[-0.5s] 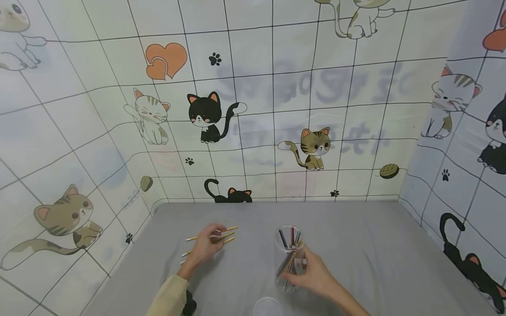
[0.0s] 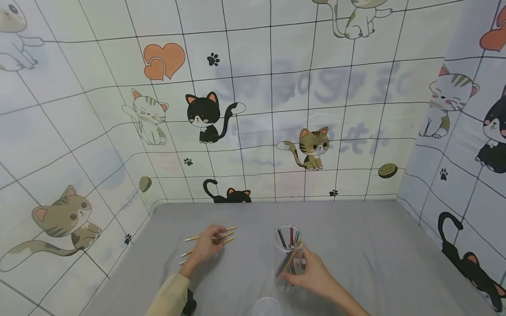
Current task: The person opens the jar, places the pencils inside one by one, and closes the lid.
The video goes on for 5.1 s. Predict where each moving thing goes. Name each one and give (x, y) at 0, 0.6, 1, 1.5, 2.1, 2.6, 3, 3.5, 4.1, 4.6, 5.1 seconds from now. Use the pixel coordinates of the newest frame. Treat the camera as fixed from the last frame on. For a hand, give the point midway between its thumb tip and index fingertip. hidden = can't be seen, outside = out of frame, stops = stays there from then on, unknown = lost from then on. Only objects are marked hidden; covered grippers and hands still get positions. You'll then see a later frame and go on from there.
yellow pencil: (208, 251) (209, 252) (207, 253) (215, 243) (233, 230) (264, 215) (287, 210) (300, 214) (294, 235) (289, 257) (289, 262)
left hand: (228, 239) (228, 242) (228, 242) (235, 233) (251, 219) (280, 205) (302, 201) (313, 204) (307, 223) (299, 231) (286, 224)

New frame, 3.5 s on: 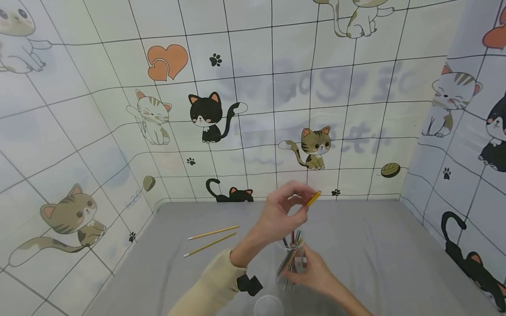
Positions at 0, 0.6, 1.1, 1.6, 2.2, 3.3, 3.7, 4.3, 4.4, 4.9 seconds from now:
yellow pencil: (300, 212) (295, 234) (290, 255) (290, 260) (290, 260) hidden hidden hidden hidden hidden
left hand: (314, 202) (308, 221) (300, 229) (287, 223) (263, 221) (236, 224) (234, 226) (230, 228) stops

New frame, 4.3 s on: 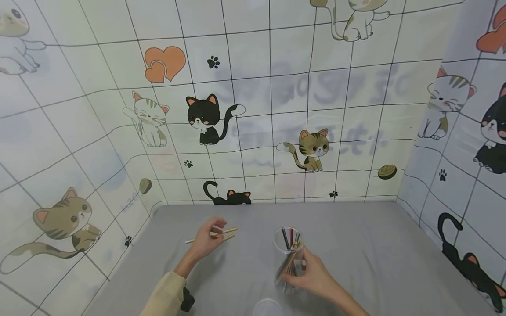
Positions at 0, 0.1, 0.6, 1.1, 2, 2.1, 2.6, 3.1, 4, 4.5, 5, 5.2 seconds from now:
yellow pencil: (208, 248) (208, 248) (208, 248) (208, 248) (208, 248) (208, 248) (208, 247) (210, 240) (234, 225) (259, 214) (283, 206) (292, 206)
left hand: (228, 231) (227, 232) (227, 235) (227, 236) (227, 237) (226, 237) (226, 239) (227, 232) (250, 217) (273, 207) (294, 200) (303, 200)

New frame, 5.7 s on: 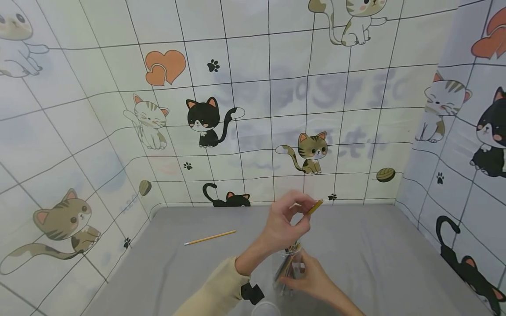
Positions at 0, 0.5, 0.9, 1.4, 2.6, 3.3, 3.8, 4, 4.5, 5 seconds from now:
yellow pencil: (303, 219) (295, 231) (291, 244) (288, 262) hidden hidden hidden hidden hidden hidden
left hand: (315, 211) (305, 218) (300, 225) (282, 221) (248, 227) (237, 227) (230, 228) (228, 227) (225, 228) (224, 230)

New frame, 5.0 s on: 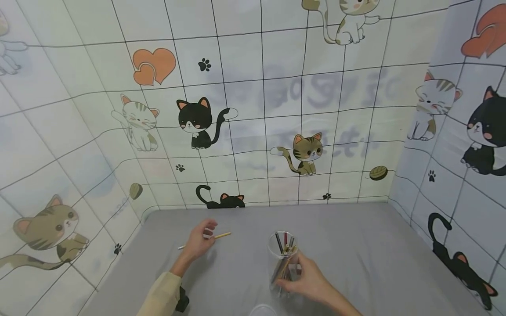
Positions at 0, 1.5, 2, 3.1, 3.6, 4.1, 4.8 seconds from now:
yellow pencil: (205, 241) (205, 241) (206, 241) (211, 237) (234, 226) (265, 220) (283, 227)
left hand: (218, 232) (221, 233) (223, 235) (230, 233) (253, 221) (280, 214) (296, 221)

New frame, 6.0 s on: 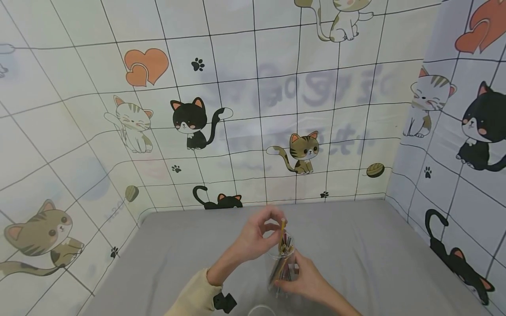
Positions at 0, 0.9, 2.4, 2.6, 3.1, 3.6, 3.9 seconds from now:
yellow pencil: (282, 242) (281, 262) hidden hidden hidden hidden hidden
left hand: (288, 230) (270, 233) (258, 284) (263, 295) (270, 309) (273, 315) outside

